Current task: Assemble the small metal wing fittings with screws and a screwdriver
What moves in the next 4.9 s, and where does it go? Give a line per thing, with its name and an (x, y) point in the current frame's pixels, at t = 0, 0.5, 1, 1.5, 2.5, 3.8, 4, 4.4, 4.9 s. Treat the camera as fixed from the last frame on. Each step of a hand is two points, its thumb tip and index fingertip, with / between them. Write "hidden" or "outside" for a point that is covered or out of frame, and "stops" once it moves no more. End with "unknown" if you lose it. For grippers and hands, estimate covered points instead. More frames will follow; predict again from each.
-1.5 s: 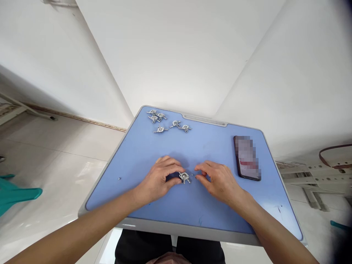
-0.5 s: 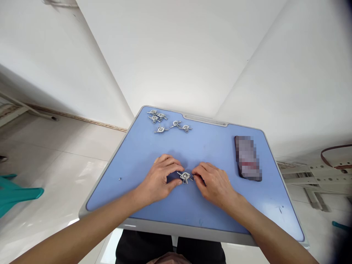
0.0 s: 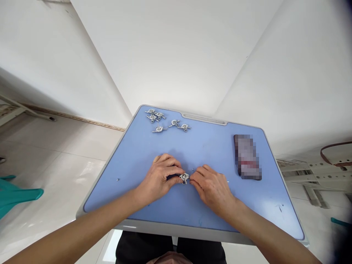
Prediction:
small metal wing fitting: (185, 177) (186, 178) (186, 177) (185, 177) (184, 173) stops
small thin screwdriver: hidden hidden hidden hidden hidden hidden (204, 180) (227, 193) (195, 175)
left hand: (185, 176)/(185, 176) (184, 177)/(187, 176) (185, 178)/(187, 176) (183, 175)/(187, 174) (180, 171)/(181, 173) (179, 171)/(182, 168) (180, 173)/(181, 168) (182, 176)/(179, 170) (180, 172)/(180, 171)
right hand: (193, 179)/(193, 183) (192, 180)/(191, 184) (198, 172)/(194, 172) (195, 170)/(193, 173) (188, 171)/(185, 177) (185, 165)/(183, 165) (204, 165)/(197, 160) (233, 176)/(223, 171) (195, 176)/(187, 174)

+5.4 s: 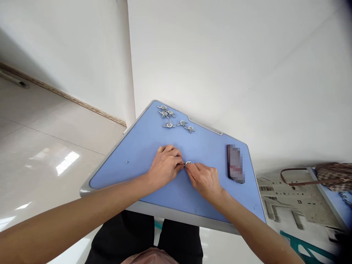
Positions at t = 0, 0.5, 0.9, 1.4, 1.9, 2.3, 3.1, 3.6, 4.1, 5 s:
right hand: (189, 167)/(189, 171) (188, 165)/(189, 173) (187, 165)/(189, 173) (191, 170)/(188, 164) (191, 166)/(188, 168) (189, 166)/(189, 172) (190, 164)/(188, 165) (189, 164)/(187, 166) (194, 167)/(191, 164) (190, 165)/(193, 172)

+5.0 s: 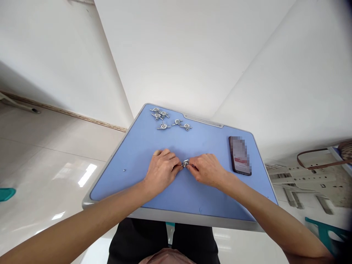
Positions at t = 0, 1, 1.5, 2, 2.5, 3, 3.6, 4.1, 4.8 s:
small thin screwdriver: hidden hidden (196, 165) (208, 170) (192, 164) (190, 165) (185, 163) (186, 165) (189, 164)
left hand: (181, 164)/(178, 168) (183, 164)/(186, 163) stops
right hand: (189, 164)/(194, 171) (190, 166)/(192, 171) (191, 168)/(187, 169) (208, 151)/(199, 156) (193, 163)/(189, 167) (193, 164)/(192, 166) (191, 168)/(191, 171) (198, 168)/(195, 168) (191, 165)/(191, 175)

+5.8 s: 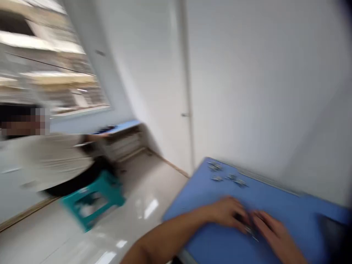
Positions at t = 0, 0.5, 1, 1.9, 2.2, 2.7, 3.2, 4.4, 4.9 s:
small thin screwdriver: (265, 231) (280, 232) (273, 233) (272, 233) (272, 234) (270, 228) (269, 227) hidden hidden
left hand: (245, 232)/(242, 228) (253, 245)/(252, 234) (255, 240)/(253, 234) (254, 240)/(256, 237) (252, 236)/(257, 237) (251, 239)/(250, 233) (253, 239)/(254, 235) (254, 239)/(254, 238) (252, 236)/(256, 239)
right hand: (225, 190)/(223, 184) (278, 228)/(278, 234) (273, 231)/(270, 235) (276, 236)/(267, 227) (278, 241)/(265, 232) (271, 231)/(274, 208) (274, 231)/(263, 214) (262, 242)/(261, 248) (263, 242)/(259, 246)

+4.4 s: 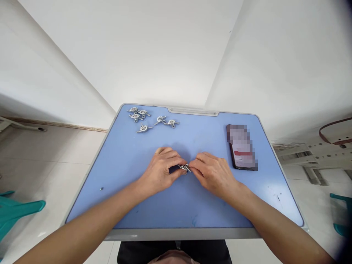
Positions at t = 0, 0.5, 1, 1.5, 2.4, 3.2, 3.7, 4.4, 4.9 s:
small thin screwdriver: hidden hidden hidden hidden (205, 154) (210, 192) (209, 194) hidden hidden
right hand: (192, 166)/(192, 170) (193, 166)/(191, 170) (191, 163)/(188, 166) (197, 164)/(189, 161) (203, 152)/(207, 150) (194, 167)/(195, 172) (194, 166)/(193, 171) stops

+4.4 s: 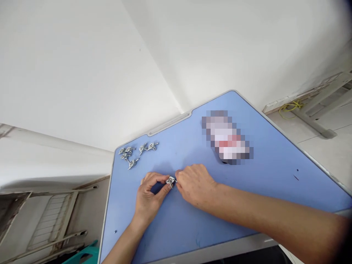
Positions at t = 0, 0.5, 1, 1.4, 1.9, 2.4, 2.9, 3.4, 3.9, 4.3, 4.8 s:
small thin screwdriver: hidden hidden (203, 205) (190, 191) (170, 171) (160, 178) (162, 178) (164, 178) (166, 179) (157, 179) (161, 179)
right hand: (180, 181)/(181, 185) (178, 180)/(180, 183) (180, 178)/(181, 183) (177, 178)/(178, 182) (170, 164)/(163, 160) (164, 173)/(156, 177) (164, 181)/(171, 182) (159, 177)/(168, 167) (167, 174)/(174, 172) (159, 175)/(162, 171) (166, 174)/(167, 173)

